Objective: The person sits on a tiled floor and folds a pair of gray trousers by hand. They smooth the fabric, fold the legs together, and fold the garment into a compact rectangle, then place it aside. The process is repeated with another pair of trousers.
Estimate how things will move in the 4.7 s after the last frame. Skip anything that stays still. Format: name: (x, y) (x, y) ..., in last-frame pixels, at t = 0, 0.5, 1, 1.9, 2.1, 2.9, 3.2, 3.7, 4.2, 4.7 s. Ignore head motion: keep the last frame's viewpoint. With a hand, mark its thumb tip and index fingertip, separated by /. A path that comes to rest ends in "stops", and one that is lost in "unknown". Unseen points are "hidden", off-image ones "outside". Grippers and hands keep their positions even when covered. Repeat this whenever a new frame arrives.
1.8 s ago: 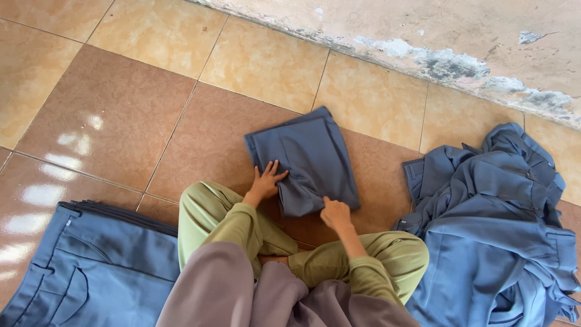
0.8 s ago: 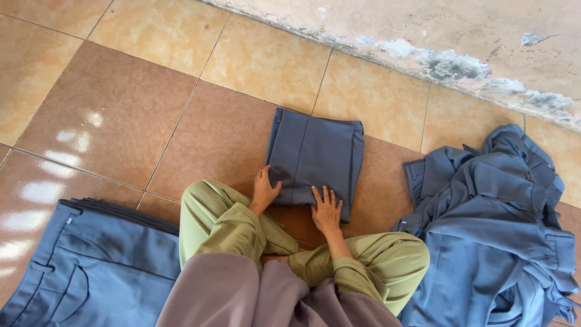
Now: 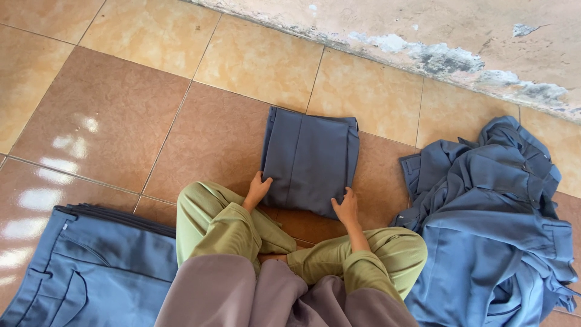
blue-gray trousers: (310, 162) (309, 162) (310, 161) (311, 160) (310, 160) (311, 159) (311, 159) (309, 160) (340, 169) (329, 158)
left hand: (272, 178)/(266, 173) (274, 179)/(271, 174) (272, 184)/(265, 182) (282, 184)/(270, 177) (276, 182)/(266, 174) (276, 182)/(265, 177) (269, 178)/(264, 186) (295, 204)/(290, 174) (313, 218)/(329, 190) (337, 204)/(341, 193)
right hand: (333, 198)/(347, 187) (332, 199)/(346, 191) (336, 198)/(341, 194) (333, 191)/(335, 195) (334, 189)/(336, 190) (341, 188)/(342, 193) (334, 192)/(342, 192) (335, 194)/(349, 186) (365, 192)/(368, 182) (279, 184)/(285, 173)

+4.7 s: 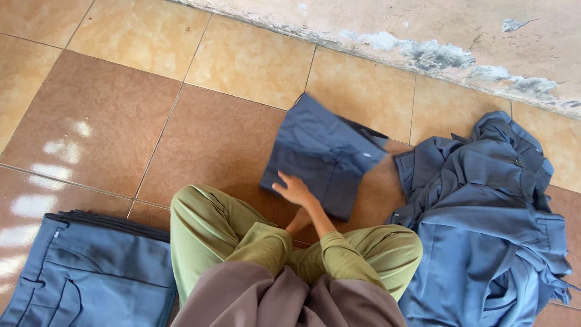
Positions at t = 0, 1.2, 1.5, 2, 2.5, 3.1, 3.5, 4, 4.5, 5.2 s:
blue-gray trousers: (322, 156) (313, 160) stops
left hand: (332, 202)/(336, 191) (269, 186)/(262, 182) (269, 182)/(263, 177) (280, 189)/(268, 179) (281, 187)/(277, 185) (283, 184)/(275, 182) (276, 186)/(264, 188) (262, 174)/(259, 176) (268, 165)/(264, 166) (261, 169)/(258, 170)
right hand: (273, 184)/(279, 173) (345, 193)/(354, 189) (344, 191)/(349, 189) (338, 193)/(345, 194) (334, 189)/(341, 188) (342, 192)/(345, 193) (339, 193)/(342, 194) (350, 190)/(353, 191) (350, 185)/(353, 185) (352, 189)/(355, 189)

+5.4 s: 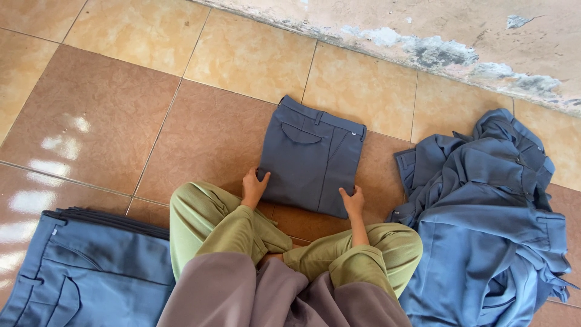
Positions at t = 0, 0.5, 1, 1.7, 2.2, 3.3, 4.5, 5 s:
blue-gray trousers: (311, 160) (309, 173) (312, 174) (329, 156) (261, 160) (50, 292) (108, 282) (114, 279)
left hand: (268, 172)/(257, 167) (277, 181)/(269, 178) (278, 161)/(274, 163) (268, 138)/(276, 137) (180, 173)/(195, 164) outside outside outside
right hand: (340, 188)/(353, 186) (335, 201)/(342, 194) (338, 176)/(344, 181) (377, 166)/(379, 161) (318, 159)/(319, 150) (67, 233)/(82, 220) (147, 243)/(151, 239) (146, 241)/(148, 232)

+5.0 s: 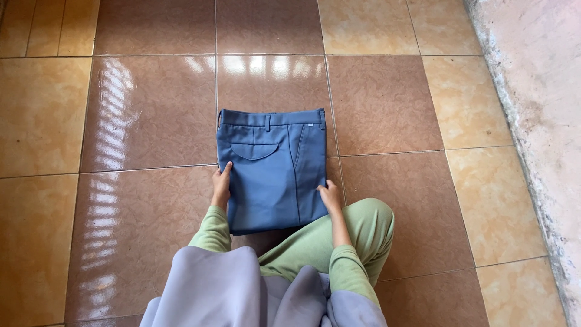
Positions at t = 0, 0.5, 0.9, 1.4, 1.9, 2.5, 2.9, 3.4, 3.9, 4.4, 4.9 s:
left hand: (232, 159)/(231, 164) (222, 161)/(222, 163) (219, 160)/(223, 160) (220, 161)/(220, 160) (276, 177)/(260, 158) (277, 177)/(262, 159) (326, 166)/(316, 140) (434, 222)/(437, 191) outside/(518, 304) outside outside
right hand: (317, 186)/(320, 183) (339, 171)/(336, 170) (320, 168)/(324, 167) (324, 169)/(328, 168) (280, 181)/(292, 160) (287, 183)/(297, 159) (336, 176)/(359, 154) (457, 246)/(496, 243) outside outside outside

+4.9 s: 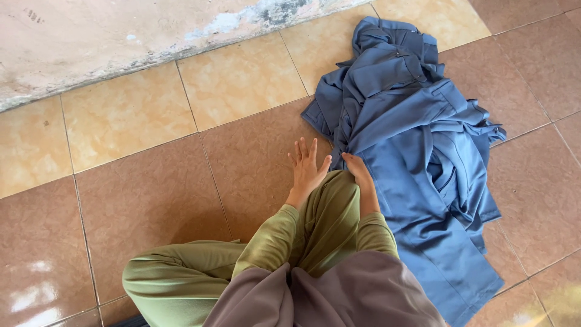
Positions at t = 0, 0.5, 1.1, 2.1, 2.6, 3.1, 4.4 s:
blue-gray trousers: (390, 134) (346, 131) (317, 138) (215, 186) (225, 181) (235, 185) (240, 191)
left hand: (331, 159)/(315, 139) (327, 159)/(317, 145) (283, 158)/(286, 151) (179, 204)/(170, 204) (205, 178)/(183, 175) (225, 195)/(222, 201) (187, 207)/(181, 211)
right hand: (340, 150)/(345, 150) (299, 168)/(289, 164) (325, 163)/(344, 134) (213, 197)/(204, 182) (249, 203)/(242, 186) (234, 186)/(245, 171) (248, 178)/(253, 179)

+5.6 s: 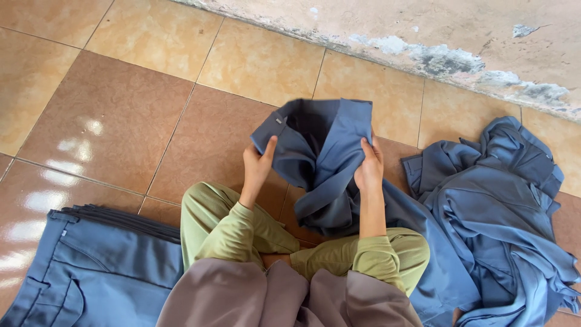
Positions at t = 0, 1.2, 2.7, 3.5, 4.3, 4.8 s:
blue-gray trousers: (331, 168) (325, 174) (314, 156) (311, 157) (328, 142) (328, 159)
left hand: (273, 137)/(267, 156) (252, 127)/(268, 134) (242, 139)/(248, 138) (236, 139)/(245, 135) (205, 124)/(216, 117) (283, 168)/(280, 160)
right hand: (363, 139)/(367, 126) (320, 201)/(339, 178) (324, 189)/(341, 161) (301, 182)/(314, 180) (402, 166)/(404, 173) (357, 189)/(359, 181)

